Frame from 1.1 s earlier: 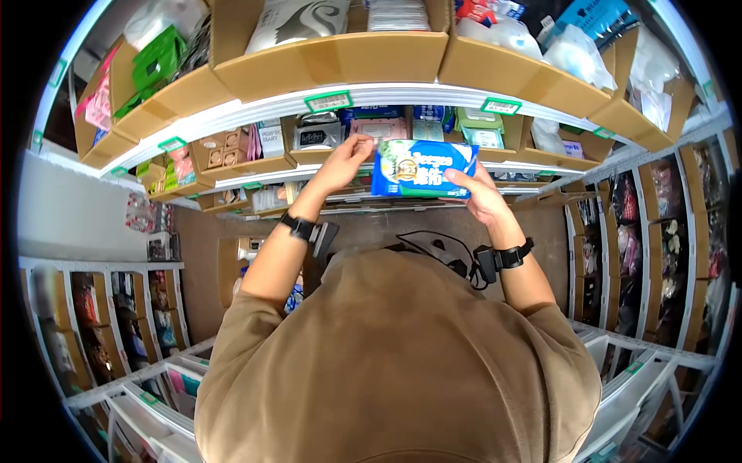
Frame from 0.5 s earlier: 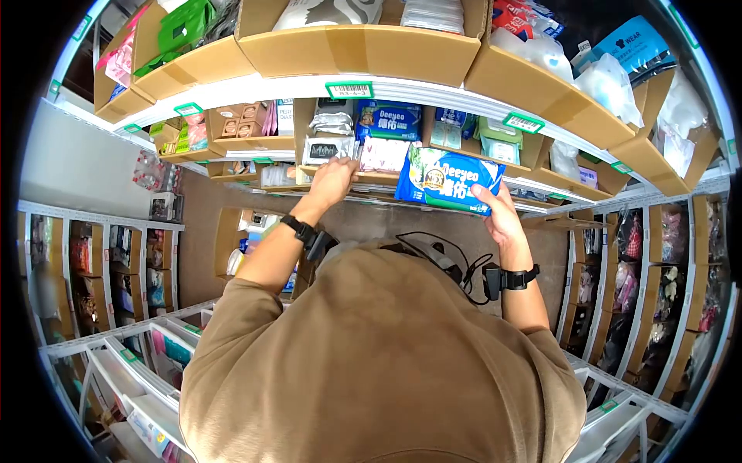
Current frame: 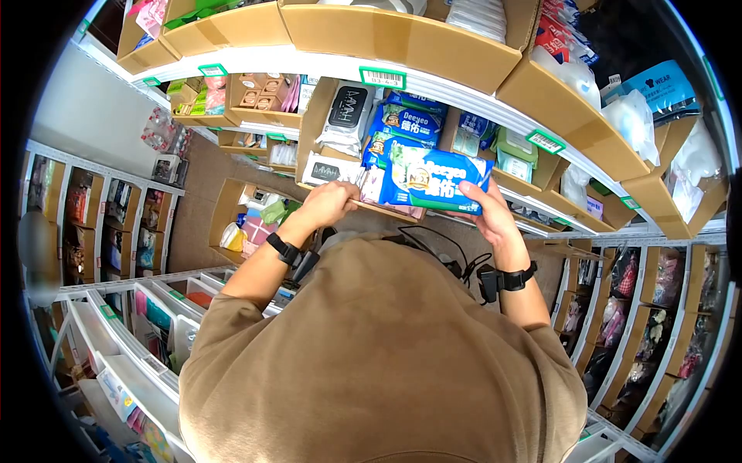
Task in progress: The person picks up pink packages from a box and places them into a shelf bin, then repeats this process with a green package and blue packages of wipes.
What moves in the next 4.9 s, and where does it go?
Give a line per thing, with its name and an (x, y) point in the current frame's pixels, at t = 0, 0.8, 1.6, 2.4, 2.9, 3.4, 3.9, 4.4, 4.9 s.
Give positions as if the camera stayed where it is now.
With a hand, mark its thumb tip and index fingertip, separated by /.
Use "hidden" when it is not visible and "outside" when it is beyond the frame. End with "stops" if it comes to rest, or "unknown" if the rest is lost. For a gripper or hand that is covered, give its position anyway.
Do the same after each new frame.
blue Deeyeo wipes pack: (435, 178) (414, 122) (407, 113) (407, 113) hidden hidden hidden hidden hidden
cardboard bin of wipes packs: (371, 150) (384, 154) (372, 146) (386, 130) (383, 111) stops
pale pink package: hidden hidden hidden hidden hidden (293, 241) (293, 241) (276, 230) (157, 170)
left hand: (354, 205)/(354, 196) (401, 73)/(406, 73) (340, 205)/(348, 171) (349, 137)/(346, 135) (330, 167)/(323, 168) (276, 241)/(271, 243) (282, 244)/(278, 244) (274, 231)/(275, 234) (163, 175)/(154, 178)
right hand: (463, 179)/(460, 164) (441, 170)/(457, 141) (443, 169)/(458, 139) (457, 108)/(463, 102) (412, 125)/(418, 123) (268, 176)/(271, 172) (288, 207)/(293, 204) (281, 208)/(286, 205) (161, 163)/(164, 154)

